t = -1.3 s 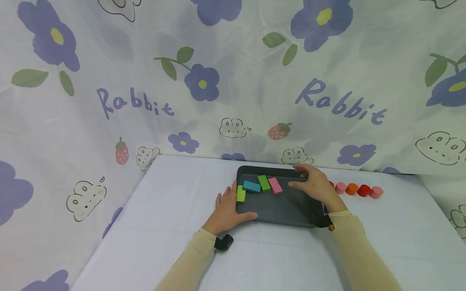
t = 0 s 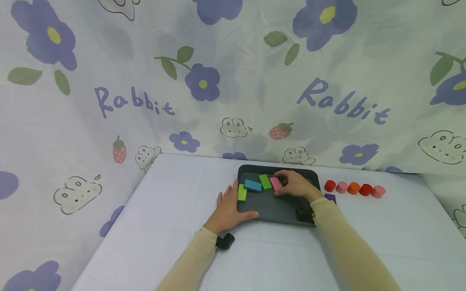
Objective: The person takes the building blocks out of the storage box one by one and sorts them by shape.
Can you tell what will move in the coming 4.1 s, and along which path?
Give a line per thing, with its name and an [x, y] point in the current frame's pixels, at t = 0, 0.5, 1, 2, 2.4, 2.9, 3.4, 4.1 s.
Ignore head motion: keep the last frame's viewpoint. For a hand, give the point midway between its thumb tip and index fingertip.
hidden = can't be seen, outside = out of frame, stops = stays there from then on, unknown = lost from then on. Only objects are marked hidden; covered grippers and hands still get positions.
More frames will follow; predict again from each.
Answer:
pink rectangular block: [277, 185] [277, 185] [277, 184] [283, 182] [289, 184] [298, 190] [311, 195] [326, 198]
right hand: [267, 185] [267, 185] [268, 186] [275, 184] [280, 185] [289, 191] [301, 196] [317, 198]

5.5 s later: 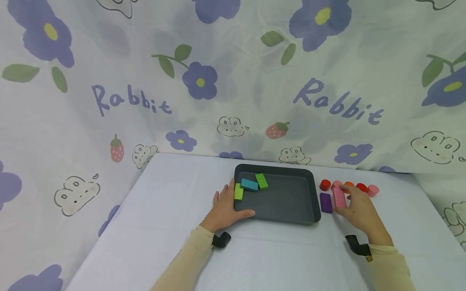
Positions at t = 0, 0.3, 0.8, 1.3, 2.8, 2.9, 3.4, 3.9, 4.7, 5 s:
right hand: [331, 199] [331, 201] [331, 204] [331, 204] [328, 196] [326, 195] [315, 195] [300, 190] [281, 174] [273, 172]

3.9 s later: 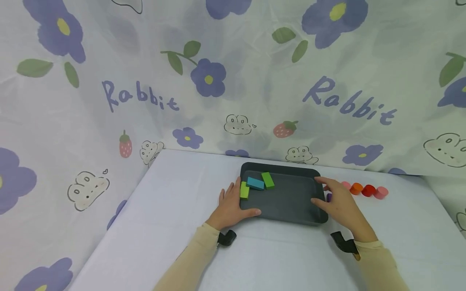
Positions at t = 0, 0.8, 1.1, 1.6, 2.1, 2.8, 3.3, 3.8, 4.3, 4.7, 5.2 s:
green rectangular block: [267, 179] [267, 179] [267, 179] [267, 179] [268, 179] [268, 179] [269, 178] [275, 178] [279, 176] [286, 178] [296, 182]
right hand: [308, 191] [289, 173] [280, 171] [267, 174] [261, 179] [258, 180] [259, 180] [264, 179] [268, 177] [275, 179] [286, 183]

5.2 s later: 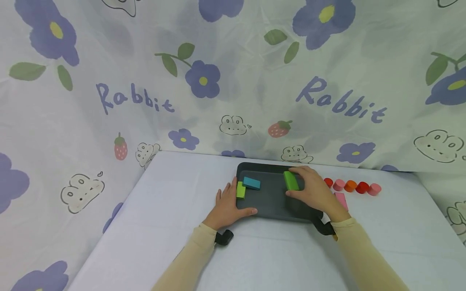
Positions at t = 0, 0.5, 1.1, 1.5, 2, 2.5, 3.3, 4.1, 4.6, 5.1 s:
green rectangular block: [291, 181] [308, 187] [325, 195] [335, 197] [347, 197] [352, 198] [356, 200] stops
right hand: [281, 182] [298, 188] [316, 196] [326, 198] [338, 199] [343, 200] [347, 203] stops

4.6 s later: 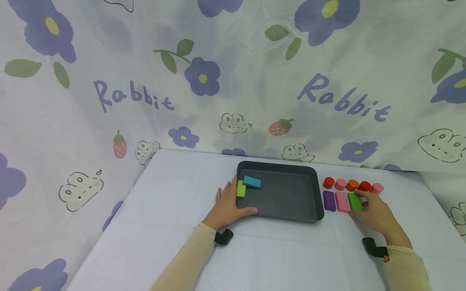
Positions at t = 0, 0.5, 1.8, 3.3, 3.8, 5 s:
right hand: [347, 206] [347, 203] [309, 186] [264, 174] [254, 176] [244, 183]

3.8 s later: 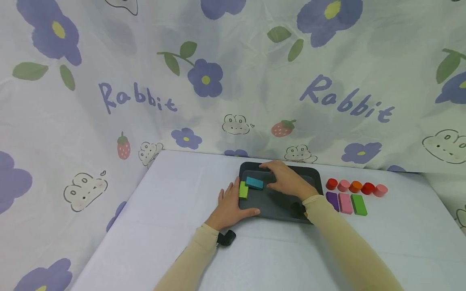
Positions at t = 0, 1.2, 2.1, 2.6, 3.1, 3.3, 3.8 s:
blue rectangular block: [255, 183] [254, 182] [260, 182] [270, 179] [278, 179] [282, 180] [292, 180]
right hand: [256, 177] [247, 183] [251, 184] [260, 180] [269, 180] [272, 181] [282, 181]

